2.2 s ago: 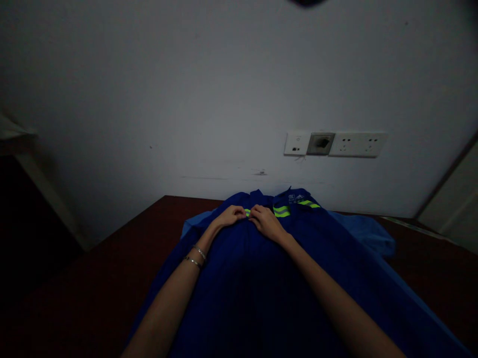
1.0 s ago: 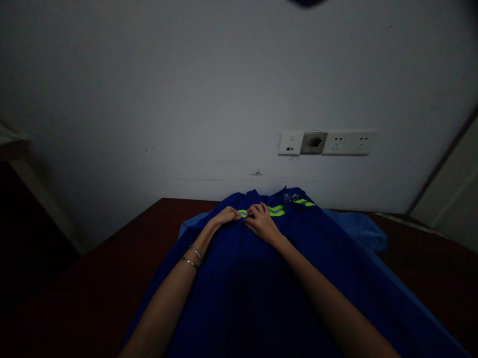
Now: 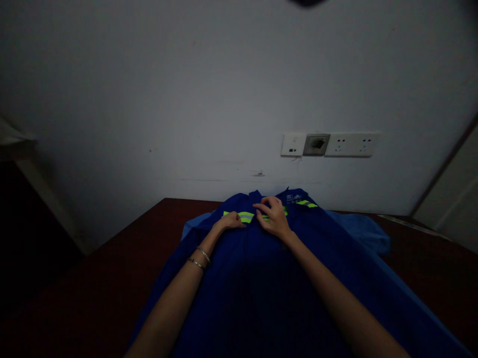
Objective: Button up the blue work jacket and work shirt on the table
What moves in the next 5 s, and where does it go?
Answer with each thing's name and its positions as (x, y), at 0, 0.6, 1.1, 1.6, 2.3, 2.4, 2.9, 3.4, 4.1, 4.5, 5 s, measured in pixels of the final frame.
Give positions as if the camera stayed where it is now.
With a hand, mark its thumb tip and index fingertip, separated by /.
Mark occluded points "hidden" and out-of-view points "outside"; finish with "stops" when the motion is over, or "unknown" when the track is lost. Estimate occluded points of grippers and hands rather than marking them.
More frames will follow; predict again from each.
dark blue work jacket with reflective stripes: (250, 273) (264, 278) (277, 285) (278, 283) (279, 272) (279, 271) (282, 270) (279, 268) stops
left hand: (245, 228)/(239, 228) (243, 226)/(240, 228) (261, 211)/(258, 205) (282, 224)/(282, 227) (298, 205)/(303, 200) (295, 205)/(301, 203) (304, 200)/(300, 203) (303, 203)/(304, 203) (293, 204)/(298, 202) (295, 202)/(297, 203) (297, 203)/(299, 205)
right hand: (259, 212)/(254, 207) (305, 217)/(298, 211) (321, 226)/(312, 225) (335, 219)/(326, 216) (327, 220)/(319, 217) (328, 220)/(320, 217) (323, 222)/(315, 219) (314, 220)/(304, 214) (309, 224)/(302, 219) (308, 222)/(306, 219) (312, 219)/(306, 213)

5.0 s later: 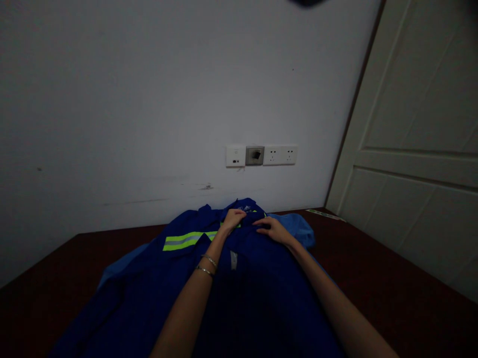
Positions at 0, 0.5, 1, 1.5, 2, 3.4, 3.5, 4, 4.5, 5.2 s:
left hand: (245, 215)/(247, 216) (244, 216)/(245, 218) (247, 217)/(248, 219) (249, 217)/(249, 219) (250, 215)/(246, 223) (252, 225)/(255, 224) stops
right hand: (257, 230)/(253, 225) (255, 227)/(255, 227) (255, 220)/(256, 222) (255, 224)/(255, 223) (257, 224)/(257, 224) (259, 226)/(256, 218) stops

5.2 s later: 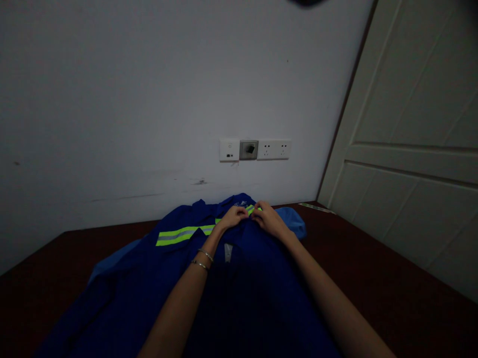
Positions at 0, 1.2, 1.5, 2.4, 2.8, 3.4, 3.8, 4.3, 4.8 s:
right hand: (254, 218)/(252, 218) (251, 219)/(250, 220) (254, 221)/(251, 222) (253, 219)/(247, 212) (254, 221)/(248, 213) (254, 220)/(253, 213) (255, 217)/(252, 210) (255, 216)/(256, 209) unknown

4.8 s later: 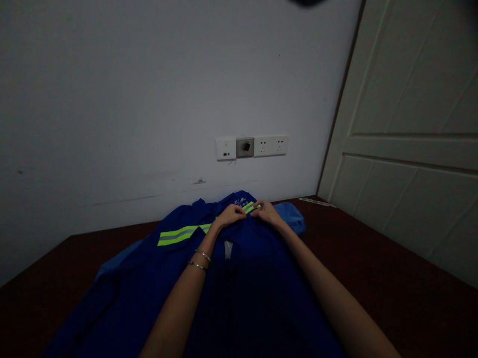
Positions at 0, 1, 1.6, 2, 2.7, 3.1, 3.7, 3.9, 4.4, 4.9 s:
dark blue work jacket with reflective stripes: (226, 284) (220, 304) (225, 316) (225, 325) (227, 314) (228, 311) (227, 314) (225, 314) (225, 310) (223, 310)
left hand: (245, 216)/(246, 218) (215, 262)/(211, 263) (219, 280)/(217, 278) (215, 264)/(220, 264) (223, 274)/(224, 268) (224, 266)/(227, 264) (227, 268)/(227, 271) (225, 268)/(226, 272) (223, 265)/(225, 270) (224, 263)/(225, 269)

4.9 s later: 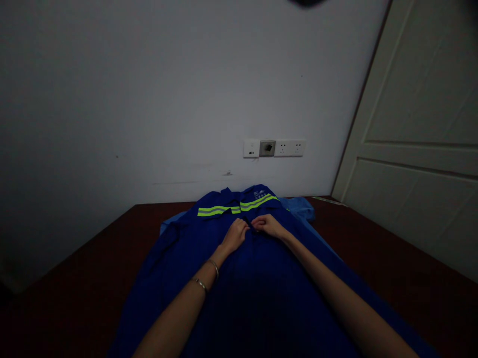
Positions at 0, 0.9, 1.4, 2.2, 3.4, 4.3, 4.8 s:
dark blue work jacket with reflective stripes: (246, 256) (247, 252) (247, 253) (246, 253) (250, 268) (247, 274) (247, 273)
left hand: (248, 227)/(248, 232) (249, 227)/(250, 230) (250, 224)/(246, 229) (245, 228)/(245, 230) (246, 266)/(245, 264) (238, 249)/(234, 247) (242, 254)/(241, 253)
right hand: (255, 228)/(251, 226) (252, 224)/(250, 227) (252, 223)/(250, 224) (252, 225)/(250, 227) (266, 252)/(260, 253) (249, 264)/(251, 257) (258, 260)/(252, 256)

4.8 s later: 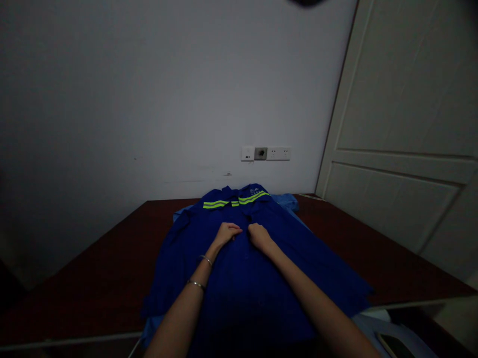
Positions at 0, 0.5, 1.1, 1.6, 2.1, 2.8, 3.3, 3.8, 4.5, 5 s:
left hand: (241, 231)/(241, 231) (249, 234)/(250, 232) (249, 231)/(250, 230) (248, 233)/(250, 232) (247, 232)/(249, 232) (245, 232)/(247, 233) (246, 232)/(248, 232) (249, 232)/(242, 240) (246, 233)/(246, 234) (247, 233)/(246, 234)
right hand: (253, 234)/(248, 232) (264, 230)/(256, 226) (258, 231)/(253, 226) (255, 233)/(250, 228) (254, 230)/(247, 230) (251, 231)/(248, 230) (252, 231)/(249, 226) (252, 233)/(247, 226) (251, 231)/(250, 222) (250, 230)/(256, 221)

